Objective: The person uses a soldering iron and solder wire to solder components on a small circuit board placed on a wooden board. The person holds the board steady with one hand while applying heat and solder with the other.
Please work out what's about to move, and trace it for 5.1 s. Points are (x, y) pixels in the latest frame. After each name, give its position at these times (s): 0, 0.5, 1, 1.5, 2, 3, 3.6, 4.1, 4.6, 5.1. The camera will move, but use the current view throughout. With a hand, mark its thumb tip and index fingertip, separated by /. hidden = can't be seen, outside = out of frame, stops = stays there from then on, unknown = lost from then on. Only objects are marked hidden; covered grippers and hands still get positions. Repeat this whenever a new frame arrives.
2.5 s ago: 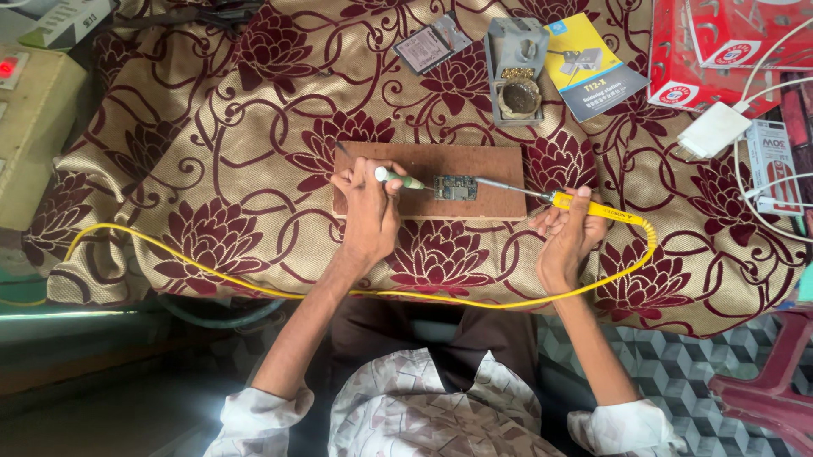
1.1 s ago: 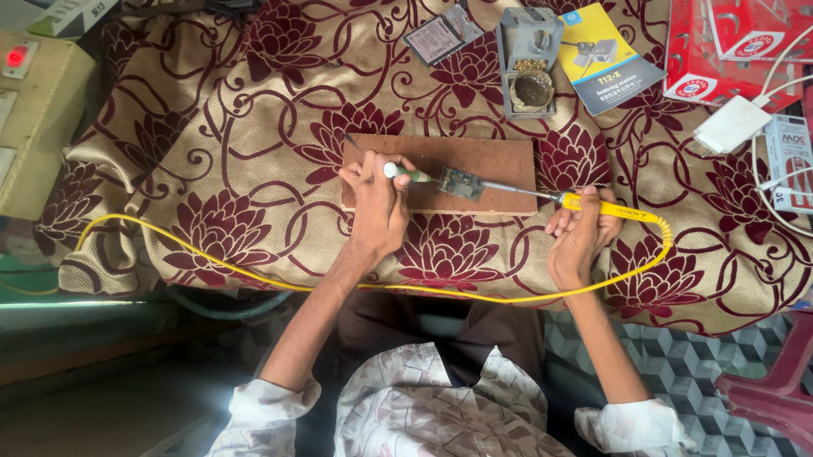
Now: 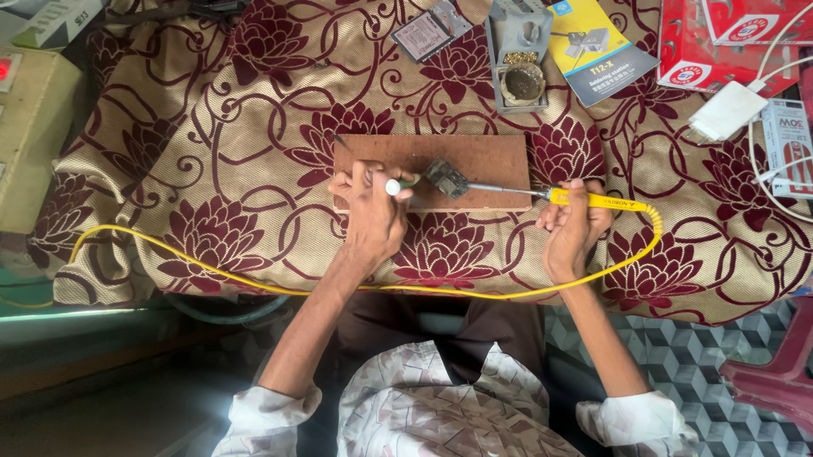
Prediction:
left hand: (397, 192)/(397, 182) (404, 201)/(410, 187) (406, 191)/(418, 188) (408, 195)/(408, 182) (401, 197)/(408, 180) (403, 182)/(410, 178) (404, 177)/(409, 169) stops

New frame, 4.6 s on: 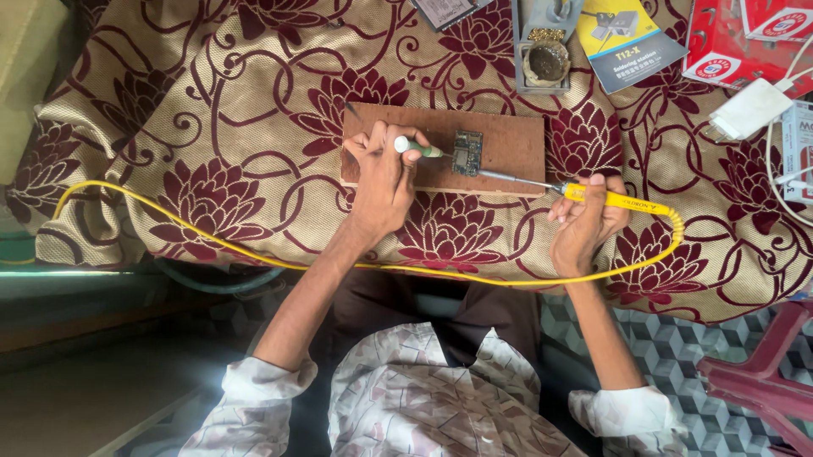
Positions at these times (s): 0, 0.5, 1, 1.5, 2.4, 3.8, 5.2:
yellow soldering iron: (583, 193) (586, 190) (584, 188) (581, 194) (568, 205) (557, 206) (593, 108)
right hand: (599, 179)/(586, 188) (601, 174)/(585, 183) (600, 173)/(582, 182) (595, 180)/(585, 191) (562, 187)/(562, 196) (567, 201)/(556, 199) (585, 88)/(598, 82)

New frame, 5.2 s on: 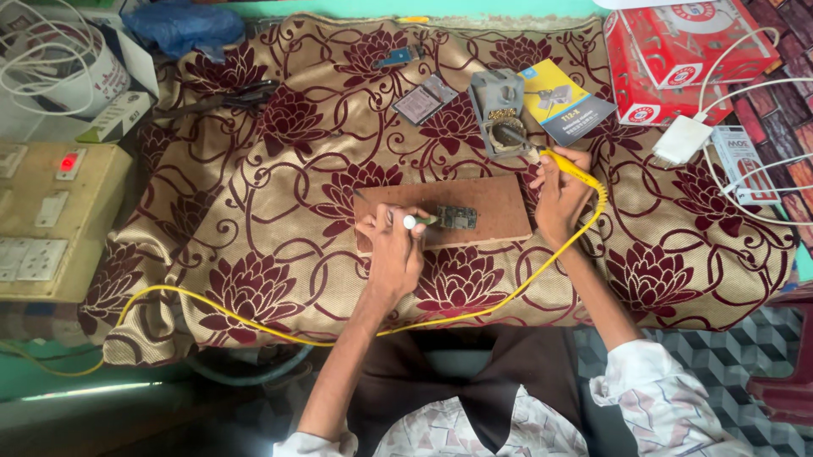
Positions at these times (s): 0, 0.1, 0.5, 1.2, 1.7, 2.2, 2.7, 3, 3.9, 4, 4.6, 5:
yellow soldering iron: (556, 160) (555, 159) (574, 163) (557, 223) (564, 226) (557, 226) (561, 231) stops
green screwdriver with white cap: (422, 221) (421, 220) (416, 220) (415, 222) (416, 227) (415, 232) (413, 227) stops
left hand: (420, 227)/(423, 218) (419, 228)/(422, 217) (414, 227)/(421, 216) (414, 229)/(418, 220) (413, 238)/(418, 225) (411, 242)/(415, 230) (412, 232)/(413, 225) (411, 227)/(415, 222) (409, 230)/(411, 224) stops
right hand: (545, 146)/(554, 140) (544, 146)/(554, 140) (568, 156)/(576, 145) (570, 210)/(550, 220) (579, 216)/(566, 223) (568, 215)/(553, 224) (573, 218)/(560, 228) (572, 218)/(559, 228) (576, 219)/(559, 230) (572, 221)/(561, 229) (571, 221)/(559, 227) (578, 219)/(564, 226)

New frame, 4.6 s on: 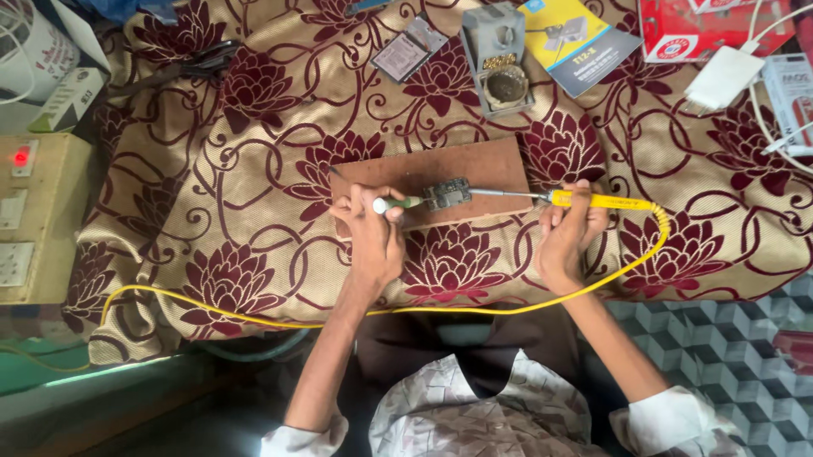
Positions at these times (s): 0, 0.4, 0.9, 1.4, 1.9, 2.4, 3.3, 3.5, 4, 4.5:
yellow soldering iron: (568, 198) (570, 196) (565, 196) (567, 196) (547, 210) (550, 214) (552, 208) (556, 202) (555, 195) (543, 199)
right hand: (582, 184)/(568, 191) (591, 181)/(574, 189) (580, 183)/(567, 192) (582, 181)/(565, 194) (548, 203)/(539, 203) (556, 208)/(547, 206) (561, 201)/(547, 204) (572, 191)/(553, 194) (568, 183)/(550, 191) (560, 187)/(539, 191)

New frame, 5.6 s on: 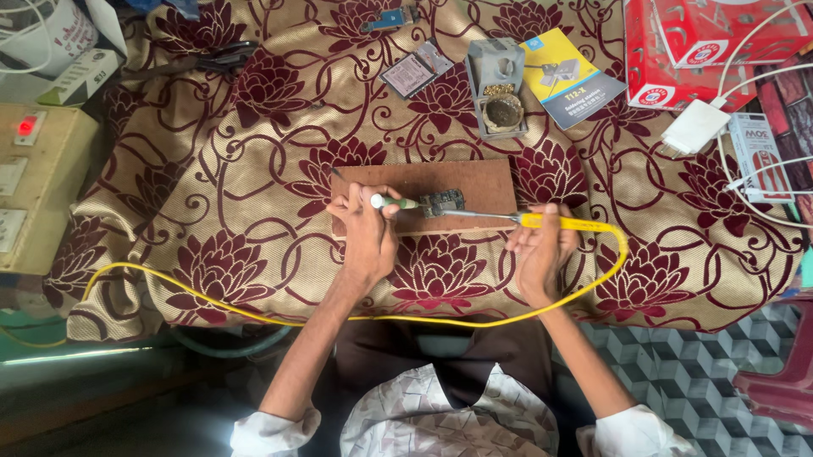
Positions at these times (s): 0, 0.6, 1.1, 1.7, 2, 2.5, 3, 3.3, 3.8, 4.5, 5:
yellow soldering iron: (535, 221) (554, 223) (554, 220) (551, 222) (557, 218) (548, 219) (547, 219) (542, 220) (550, 223) stops
right hand: (551, 210)/(531, 216) (572, 211)/(559, 221) (570, 208)/(557, 221) (564, 208)/(554, 218) (573, 206)/(556, 218) (560, 207)/(552, 215) (562, 206)/(548, 218) (553, 206)/(542, 218) (571, 210)/(552, 222) (570, 211)/(556, 221) (560, 212)/(551, 222)

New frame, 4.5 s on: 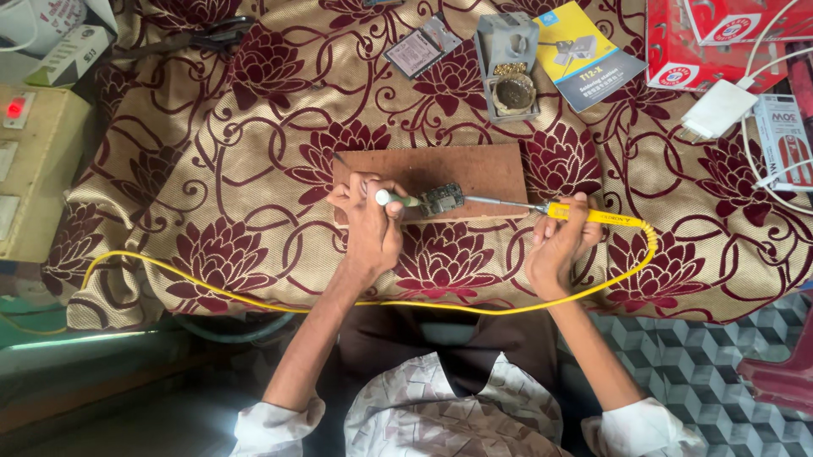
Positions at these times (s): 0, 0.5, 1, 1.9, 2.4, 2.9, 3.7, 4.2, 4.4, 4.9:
yellow soldering iron: (564, 212) (558, 212) (556, 208) (536, 223) (536, 221) (530, 221) (511, 155) (566, 191) (559, 215) (538, 213)
green screwdriver with white cap: (398, 199) (395, 196) (394, 196) (398, 194) (401, 192) (405, 189) (407, 183) (405, 181) (402, 183) (397, 185)
left hand: (396, 205)/(399, 196) (394, 201)/(394, 194) (393, 202)/(396, 191) (395, 200)/(401, 190) (396, 198)/(402, 189) (402, 193)/(407, 184) (400, 187)/(408, 182) (397, 181)/(407, 178) (395, 184)/(404, 179) (393, 194)/(398, 184)
right hand: (582, 198)/(566, 208) (571, 199)/(561, 209) (574, 194)/(557, 207) (540, 219)/(532, 214) (540, 217)/(532, 213) (528, 209)/(524, 215) (494, 149)/(504, 167) (565, 188)/(565, 177) (550, 215)/(559, 203) (535, 205)/(535, 203)

